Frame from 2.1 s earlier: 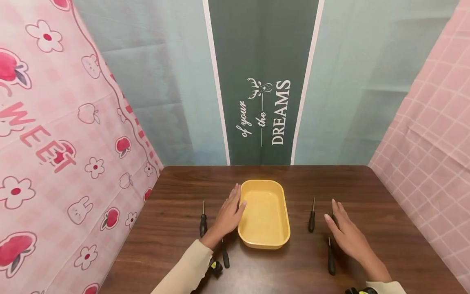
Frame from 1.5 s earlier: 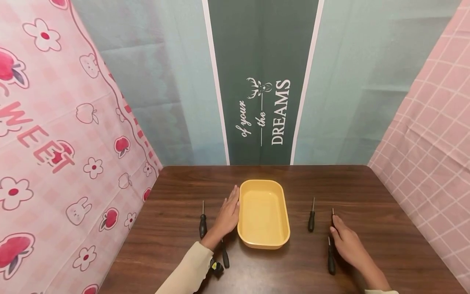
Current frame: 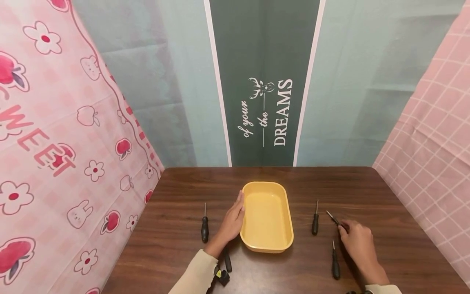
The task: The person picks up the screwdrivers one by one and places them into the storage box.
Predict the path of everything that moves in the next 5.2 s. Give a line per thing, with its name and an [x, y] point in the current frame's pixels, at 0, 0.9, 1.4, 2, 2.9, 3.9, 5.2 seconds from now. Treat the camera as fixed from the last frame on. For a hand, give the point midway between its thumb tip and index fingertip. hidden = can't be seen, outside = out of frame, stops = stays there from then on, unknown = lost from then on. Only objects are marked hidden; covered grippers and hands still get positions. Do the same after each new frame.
right hand: [349, 228] [347, 228] [346, 229] [347, 234] [348, 238] [348, 233] [338, 228]

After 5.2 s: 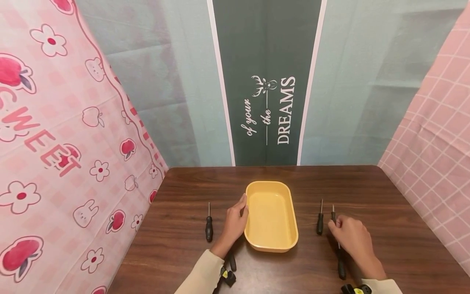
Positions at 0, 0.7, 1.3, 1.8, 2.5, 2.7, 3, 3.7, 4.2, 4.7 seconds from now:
small black screwdriver: [333, 216] [328, 215] [326, 214] [324, 214] [319, 214] [317, 213] [315, 212] [311, 210] [309, 210] [305, 211]
right hand: [343, 229] [337, 228] [334, 228] [332, 228] [327, 227] [326, 227] [323, 226] [321, 225] [318, 223] [314, 224]

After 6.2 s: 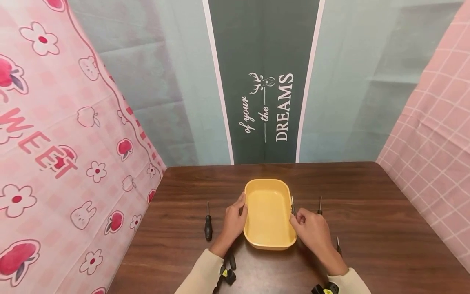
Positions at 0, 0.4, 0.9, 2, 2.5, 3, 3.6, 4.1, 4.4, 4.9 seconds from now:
small black screwdriver: [293, 209] [292, 207] [288, 206] [283, 208] [279, 208] [277, 207] [274, 210] [271, 211] stops
right hand: [302, 223] [300, 221] [297, 219] [291, 220] [288, 221] [285, 221] [283, 223] [281, 225] stops

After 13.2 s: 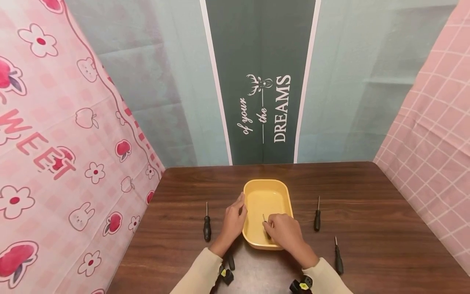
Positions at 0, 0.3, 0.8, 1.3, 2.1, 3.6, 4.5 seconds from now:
right hand: [272, 230] [272, 229] [277, 226] [281, 225] [292, 222] [308, 219] [315, 218]

